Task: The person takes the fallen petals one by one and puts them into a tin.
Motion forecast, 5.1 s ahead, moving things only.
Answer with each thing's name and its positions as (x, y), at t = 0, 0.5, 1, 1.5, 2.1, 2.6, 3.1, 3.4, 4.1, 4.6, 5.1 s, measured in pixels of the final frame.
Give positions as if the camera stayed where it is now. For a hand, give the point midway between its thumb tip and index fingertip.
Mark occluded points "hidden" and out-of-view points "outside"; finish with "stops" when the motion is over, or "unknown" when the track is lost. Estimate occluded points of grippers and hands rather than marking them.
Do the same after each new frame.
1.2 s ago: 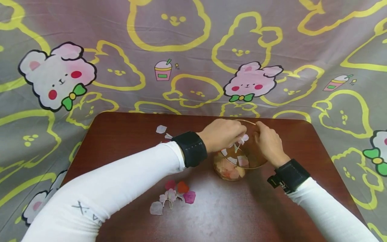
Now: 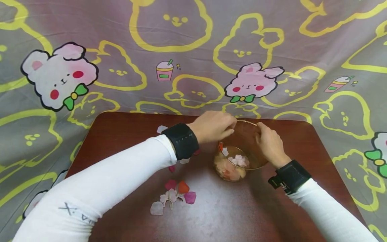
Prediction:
small pale pink blossom: hidden (162, 150) (162, 150) (162, 150) (160, 153) (159, 150) (158, 141) (165, 129) (202, 120) (232, 134) (236, 153)
left hand: (220, 130) (184, 128) (160, 137) (153, 144) (151, 147) (148, 144) (148, 134) (154, 124) (190, 112) (221, 125) (227, 143)

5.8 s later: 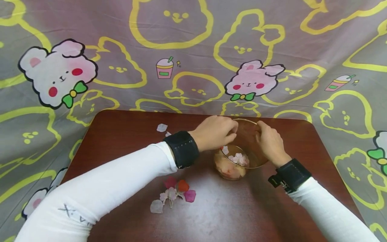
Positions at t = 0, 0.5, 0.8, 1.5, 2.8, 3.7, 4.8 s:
rose-pink petal: (163, 146) (163, 146) (163, 146) (163, 147) (175, 123) (234, 132) hidden
left hand: (223, 134) (189, 117) (167, 122) (154, 144) (165, 122) (221, 130) (214, 122)

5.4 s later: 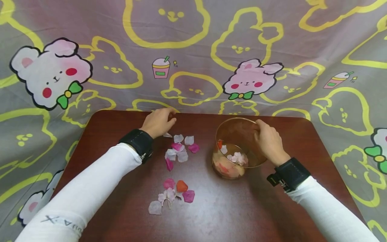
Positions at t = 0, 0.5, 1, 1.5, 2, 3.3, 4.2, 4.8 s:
round white petal: (162, 127) (163, 127) hidden hidden hidden hidden (226, 151) (226, 151)
left hand: (169, 117) (159, 127) (155, 134) (151, 138) (154, 125) (233, 143) (210, 126) (167, 127)

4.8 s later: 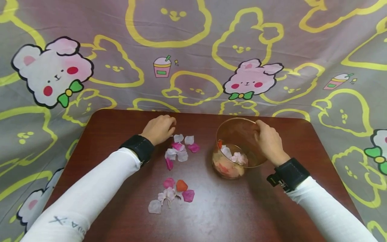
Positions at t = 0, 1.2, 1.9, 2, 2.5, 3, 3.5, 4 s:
folded white petal: hidden (166, 137) (172, 116) (177, 116) (203, 121) (235, 126) hidden hidden
left hand: (167, 126) (158, 135) (163, 117) (166, 114) (197, 111) (225, 129) (225, 143) (225, 131)

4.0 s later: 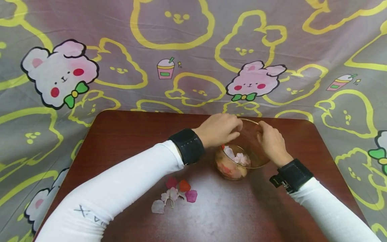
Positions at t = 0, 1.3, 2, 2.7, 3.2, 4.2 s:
white petal: hidden (182, 138) (180, 138) (187, 116) (217, 112) hidden
left hand: (228, 132) (174, 138) (170, 136) (177, 116) (205, 113) (226, 147)

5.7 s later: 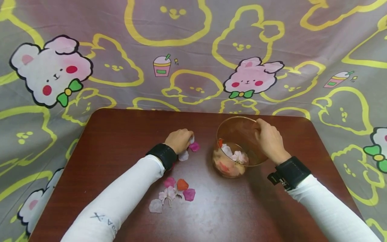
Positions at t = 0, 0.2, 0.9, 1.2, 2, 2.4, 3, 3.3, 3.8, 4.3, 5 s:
white petal: (192, 139) (189, 140) (188, 137) (193, 127) (227, 120) (235, 143) hidden hidden hidden hidden hidden
left hand: (183, 139) (179, 139) (178, 135) (183, 126) (215, 120) (224, 142) (226, 147) (225, 132) (192, 132) (168, 161) (163, 160)

